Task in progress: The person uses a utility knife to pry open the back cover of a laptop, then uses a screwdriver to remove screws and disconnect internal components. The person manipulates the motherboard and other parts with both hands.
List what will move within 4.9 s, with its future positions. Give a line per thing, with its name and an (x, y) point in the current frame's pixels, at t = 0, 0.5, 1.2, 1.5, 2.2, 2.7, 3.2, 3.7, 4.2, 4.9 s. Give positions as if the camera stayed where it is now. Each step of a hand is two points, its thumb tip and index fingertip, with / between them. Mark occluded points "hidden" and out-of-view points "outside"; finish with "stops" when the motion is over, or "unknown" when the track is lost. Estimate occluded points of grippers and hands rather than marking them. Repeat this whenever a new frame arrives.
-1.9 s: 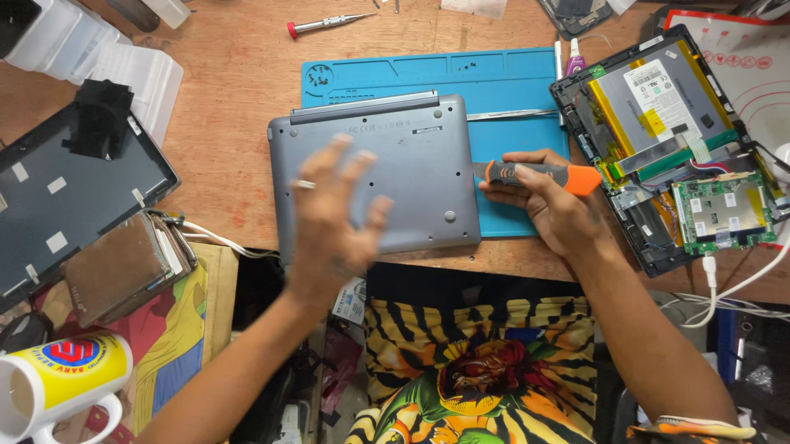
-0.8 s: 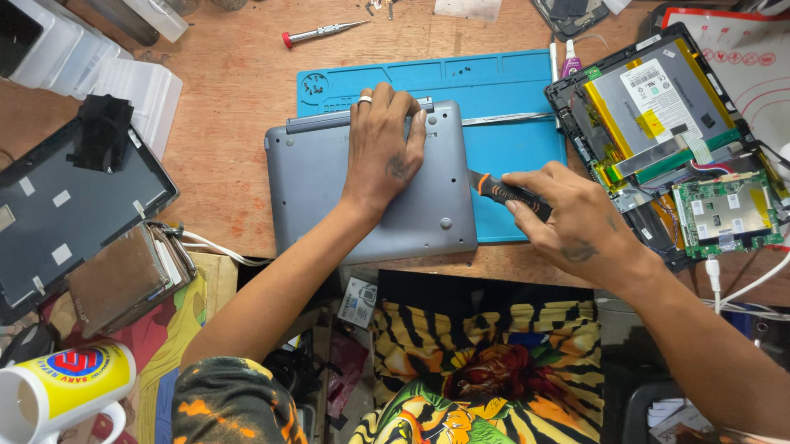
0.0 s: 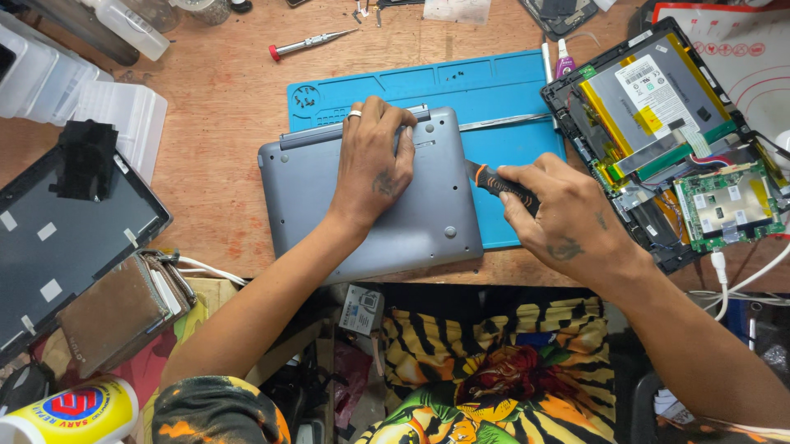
orange and black utility knife: (516, 192) (509, 187) (521, 186) (524, 181) (507, 158) (509, 157) (506, 160) (497, 111) (478, 99) (475, 97)
left hand: (406, 135)/(411, 126) (407, 136)/(412, 126) (404, 134)/(411, 127) (405, 135)/(411, 129) (403, 136)/(408, 131) (401, 137)/(406, 132) (399, 134)/(404, 133) (404, 144)/(411, 141) (396, 153)/(403, 145) (396, 153)/(405, 144)
right hand: (506, 201)/(503, 173) (498, 194)/(497, 171) (510, 194)/(512, 169) (515, 187)/(513, 163) (497, 161)/(497, 141) (501, 165)/(502, 142) (500, 169)/(502, 147) (512, 106)/(494, 100) (499, 83)/(480, 93) (520, 82)/(480, 89)

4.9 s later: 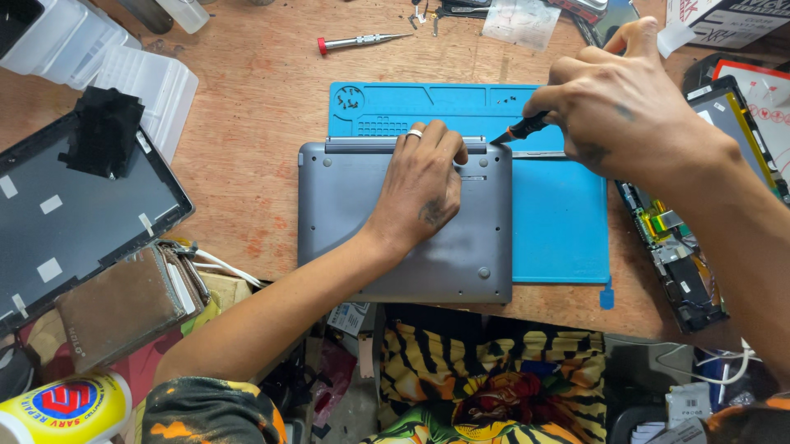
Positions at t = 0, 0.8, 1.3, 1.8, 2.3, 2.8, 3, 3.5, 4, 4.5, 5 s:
orange and black utility knife: (533, 123) (534, 103) (533, 107) (525, 113) (538, 113) (580, 110) (598, 128) (553, 271) (532, 293) (528, 293) (553, 301)
left hand: (447, 168)/(458, 161) (446, 166)/(457, 156) (447, 165)/(463, 154) (448, 164)/(460, 155) (451, 167)/(458, 158) (403, 142)/(428, 130) (407, 165)/(429, 148) (438, 166)/(432, 156) (441, 156)/(435, 153) (437, 154)/(431, 153) (437, 151)/(431, 147)
right hand: (584, 117)/(540, 117) (560, 95)/(525, 91) (537, 109)/(518, 102) (514, 120)/(521, 108) (528, 128)/(531, 114) (564, 121)/(588, 103) (582, 135)/(606, 123) (550, 275)/(553, 264) (486, 314)/(523, 262) (492, 301)/(524, 262) (507, 306)/(523, 269)

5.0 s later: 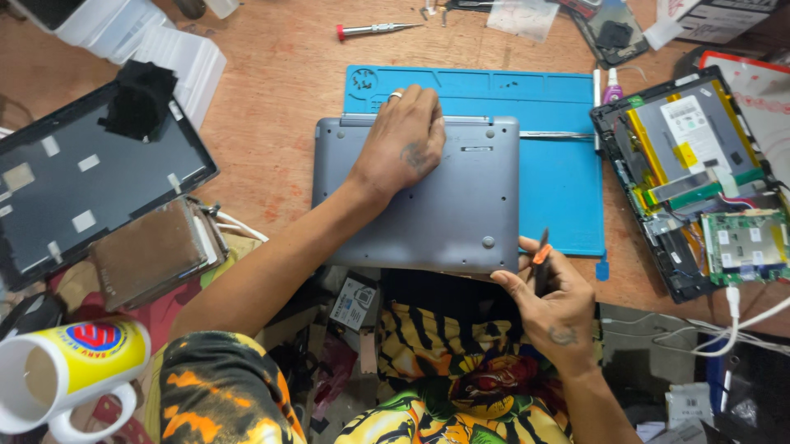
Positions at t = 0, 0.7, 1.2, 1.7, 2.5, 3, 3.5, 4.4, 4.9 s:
orange and black utility knife: (541, 271) (544, 271) (540, 268) (575, 271) (455, 203) (406, 165) (432, 141) (218, 173) (207, 193)
gray laptop back cover: (416, 195) (421, 197) (416, 190) (431, 189) (392, 53) (227, 142) (299, 73) (104, 203) (99, 204)
left hand: (438, 125)/(432, 121) (444, 119)/(437, 124) (444, 113)/(429, 121) (444, 98)/(420, 126) (236, 14)/(251, 48) (233, 26)/(243, 50) (205, 18)/(219, 40) outside (347, 36)/(338, 2)
right hand: (497, 274)/(514, 241) (500, 277)/(514, 231) (500, 272)/(507, 232) (537, 274)/(536, 243) (448, 178)/(414, 175) (386, 168)/(359, 172) (399, 132)/(401, 137) (195, 202)/(210, 211) (184, 209)/(208, 200)

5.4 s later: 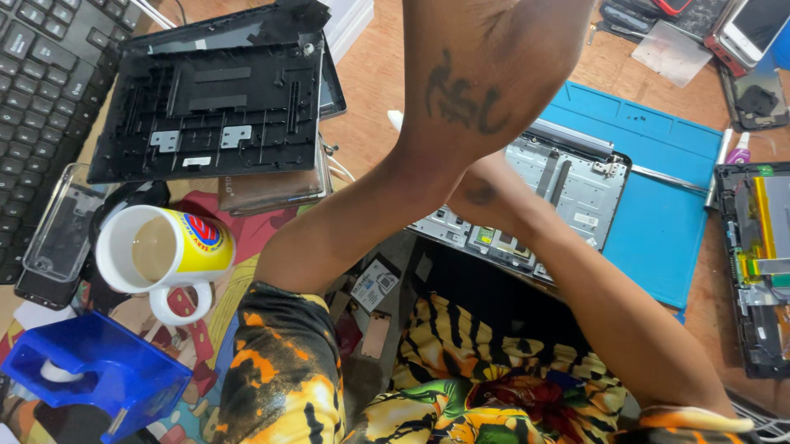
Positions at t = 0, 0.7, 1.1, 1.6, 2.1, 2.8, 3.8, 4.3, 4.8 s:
orange and black utility knife: (397, 122) (695, 264) (689, 256) (677, 239) (676, 232) (663, 226) (677, 236) (685, 241) (685, 241)
laptop base with circuit board: (525, 200) (525, 200) (522, 203) (526, 196) (534, 205) (549, 203) (542, 201) stops
silver screwdriver with red cap: (521, 33) (521, 33) (521, 33) (521, 33) (521, 33) (521, 33) (513, 18) (575, 25) (641, 117)
left hand: (541, 54)/(540, 19) (545, 57)/(536, 45) (477, 120)/(460, 94) (469, 114)/(457, 92) (470, 124)/(456, 114) (481, 130)/(474, 112) (456, 133)/(469, 120) (451, 126)/(460, 125) (463, 146)/(470, 142)
right hand: (409, 174)/(414, 147) (660, 266)/(700, 222) (654, 257)/(688, 223) (649, 246)/(671, 220) (650, 239)/(674, 209) (635, 229)/(648, 207) (521, 24)/(521, 15) (585, 41)/(588, 30) (628, 113)/(666, 97)

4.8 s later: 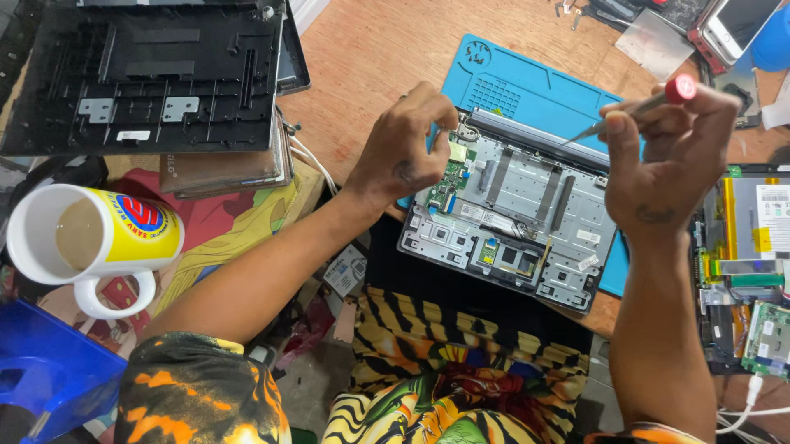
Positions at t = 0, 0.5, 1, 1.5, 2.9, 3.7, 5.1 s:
silver screwdriver with red cap: (630, 112) (610, 133) (599, 135) (587, 141) (575, 143) (573, 145) (574, 150)
left hand: (436, 137)/(444, 133) (460, 169)/(454, 162) (466, 162)/(455, 162) (467, 157)/(456, 159) (466, 149)/(456, 153) (455, 148)/(448, 148) (445, 128)/(436, 132)
right hand: (619, 113)/(663, 99) (596, 133)/(639, 117) (588, 141)/(628, 119) (579, 146)/(617, 122) (568, 145)/(602, 123) stops

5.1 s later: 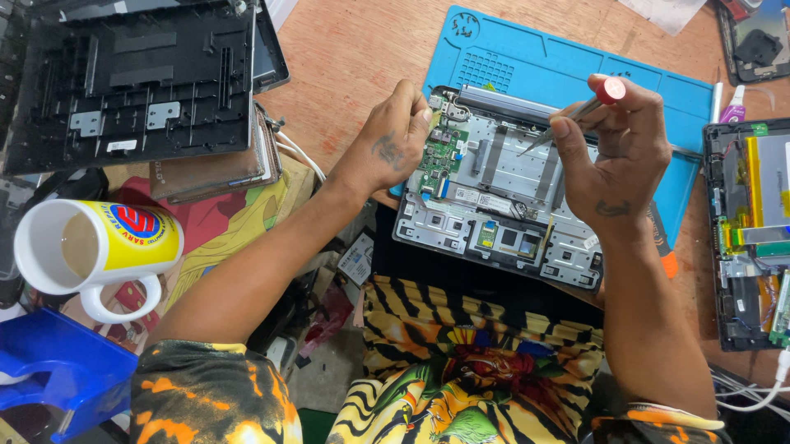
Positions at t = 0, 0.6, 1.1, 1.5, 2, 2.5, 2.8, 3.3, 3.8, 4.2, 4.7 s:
small piece of pale yellow tape: (433, 121) (431, 118) (428, 114) (418, 85) (401, 59) (373, 77) (359, 85) stops
left hand: (427, 108)/(419, 114) (423, 104)/(415, 110) (421, 95)/(414, 103) (411, 68)/(405, 81) (397, 56)/(389, 61) (348, 53)/(342, 58) (354, 97)/(350, 91) (417, 111)/(415, 111) (417, 99)/(412, 110) (418, 108)/(424, 97) (426, 106)/(413, 116)
right hand: (560, 119)/(597, 89) (560, 122)/(593, 92) (562, 120)/(597, 94) (563, 118)/(602, 94) (569, 119)/(607, 90) (558, 125)/(594, 98) (560, 122)/(596, 97) (559, 122)/(604, 88) (558, 127)/(620, 77) (556, 127)/(612, 80) (560, 123)/(621, 73)

